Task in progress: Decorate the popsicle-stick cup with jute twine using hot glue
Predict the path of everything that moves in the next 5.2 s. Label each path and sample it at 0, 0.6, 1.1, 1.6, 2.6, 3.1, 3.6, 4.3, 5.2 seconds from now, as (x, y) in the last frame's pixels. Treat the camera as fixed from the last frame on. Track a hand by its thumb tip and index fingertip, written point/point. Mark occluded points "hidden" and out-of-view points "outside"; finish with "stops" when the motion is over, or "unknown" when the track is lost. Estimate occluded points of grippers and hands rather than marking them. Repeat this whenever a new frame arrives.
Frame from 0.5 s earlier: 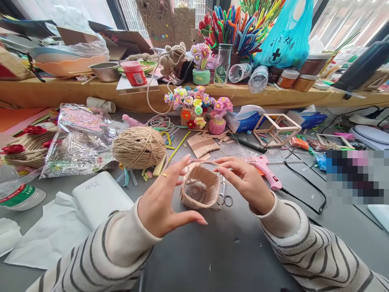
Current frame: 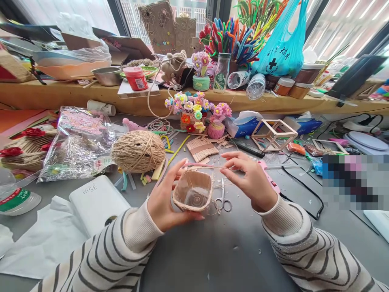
popsicle-stick cup: (194, 191) (211, 204) (209, 205) (218, 196) stops
pink hot glue gun: (267, 175) (259, 170) (255, 168) (261, 162) (250, 149) (246, 151) stops
strand of jute twine: (204, 166) (210, 172) (213, 173) (217, 165) (204, 178) stops
left hand: (203, 217)/(186, 160) (221, 232)/(191, 175) (201, 224)/(191, 177) (210, 211)/(198, 173) (209, 213)/(202, 185) (208, 215)/(205, 189) stops
right hand: (221, 168)/(223, 172) (226, 162)/(219, 149) (253, 170)/(270, 179) (262, 167)/(268, 172) (250, 160)/(259, 151) (249, 161)/(254, 152) stops

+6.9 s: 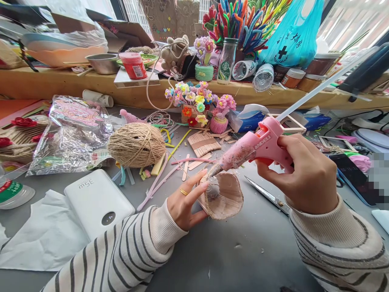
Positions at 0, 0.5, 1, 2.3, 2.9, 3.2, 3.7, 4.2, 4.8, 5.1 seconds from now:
pink hot glue gun: (257, 144) (257, 144) (257, 144) (261, 143) (264, 142) (264, 142) (266, 141) (268, 140) (269, 140) (271, 139)
strand of jute twine: (207, 173) (207, 172) (207, 171) (210, 168) (212, 167) stops
right hand: (262, 156)/(267, 145) (262, 155)/(266, 145) (260, 156)/(267, 145) (267, 155)/(269, 145) (268, 153)/(274, 143) (268, 154)/(275, 142) (271, 153)/(275, 142) (272, 152)/(275, 143) (274, 150)/(279, 142) (275, 149)/(281, 143)

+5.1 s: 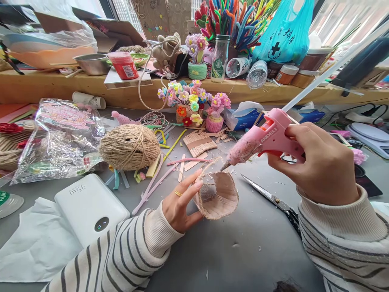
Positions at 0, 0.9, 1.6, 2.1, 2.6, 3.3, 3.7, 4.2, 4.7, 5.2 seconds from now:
popsicle-stick cup: (216, 195) (217, 195) (216, 195) (216, 195) (216, 195) (217, 195) (216, 195) (218, 202) (221, 215) (223, 224)
pink hot glue gun: (264, 137) (269, 136) (270, 137) (272, 136) (272, 136) (275, 131) (272, 125) (253, 140) (234, 152) (235, 154)
strand of jute twine: (209, 165) (213, 161) (213, 162) (213, 161) (213, 162) (213, 161) (213, 161) (216, 167) (219, 172) (220, 179)
left hand: (208, 212)/(201, 184) (205, 211)/(200, 185) (205, 209)/(201, 184) (207, 212)/(201, 184) (206, 212)/(201, 184) (207, 212)/(200, 186) (207, 214)/(200, 184) (207, 219)/(203, 192) (207, 228)/(203, 204) (206, 235)/(207, 214)
right hand: (269, 147)/(274, 140) (278, 146)/(279, 139) (279, 146)/(280, 139) (281, 146)/(282, 139) (279, 146)/(281, 136) (268, 144)/(287, 134) (267, 135)/(278, 134) (253, 149)/(260, 150) (233, 159)/(240, 158) (233, 180)/(224, 176)

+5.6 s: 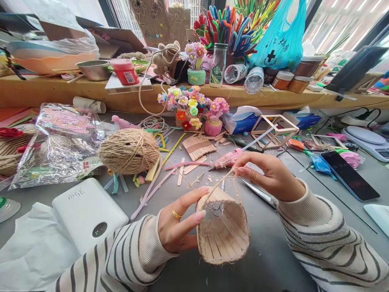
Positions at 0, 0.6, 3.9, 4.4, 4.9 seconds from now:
popsicle-stick cup: (222, 228) (219, 225) (215, 215) hidden hidden
left hand: (207, 241)/(205, 216) (207, 243)/(196, 210) (208, 243)/(187, 201) unknown
right hand: (236, 171)/(234, 172) (248, 166)/(239, 165) (238, 178)/(229, 179) (237, 178)/(228, 182) (237, 178)/(229, 183)

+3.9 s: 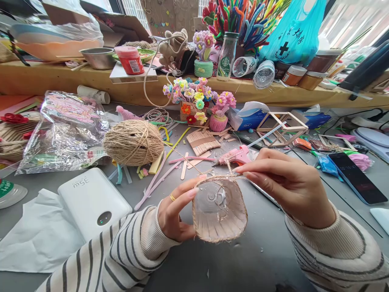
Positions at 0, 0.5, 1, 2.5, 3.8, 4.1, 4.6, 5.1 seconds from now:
popsicle-stick cup: (219, 209) hidden hidden (227, 222) stops
strand of jute twine: (222, 176) (223, 176) (222, 176) (228, 190) stops
right hand: (247, 173)/(237, 174) (245, 174)/(235, 177) (245, 174)/(237, 178) (254, 191)/(230, 195) (254, 191)/(230, 194) (255, 192)/(230, 195) (252, 202)/(222, 195) (249, 201)/(222, 194)

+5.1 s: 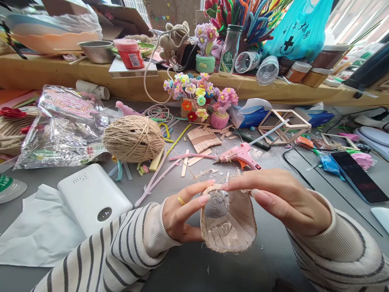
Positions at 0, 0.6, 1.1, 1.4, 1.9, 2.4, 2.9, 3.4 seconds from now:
popsicle-stick cup: (228, 220) (229, 221) (229, 221) (229, 220) (227, 214) (223, 208) (221, 206) (221, 206)
strand of jute twine: (230, 189) (231, 189) (231, 192) (230, 192) (233, 183) (230, 178) (230, 175) (230, 175)
left hand: (214, 239)/(208, 197) (214, 240)/(210, 198) (215, 243)/(211, 199) (215, 240)/(212, 199) (213, 232)/(207, 194) (212, 231)/(200, 190) (212, 233)/(196, 189) (213, 232)/(195, 190)
right hand: (252, 198)/(223, 191) (253, 197)/(225, 192) (251, 197)/(222, 193) (249, 197)/(222, 194) (252, 183)/(226, 183) (256, 177)/(231, 179) (260, 176)/(235, 178) (261, 179)/(235, 178)

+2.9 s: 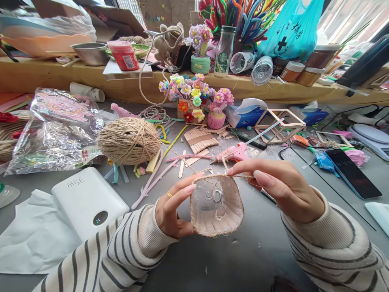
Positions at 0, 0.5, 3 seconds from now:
right hand: (254, 176)/(230, 178) (254, 179)/(230, 178) (244, 181)/(233, 180)

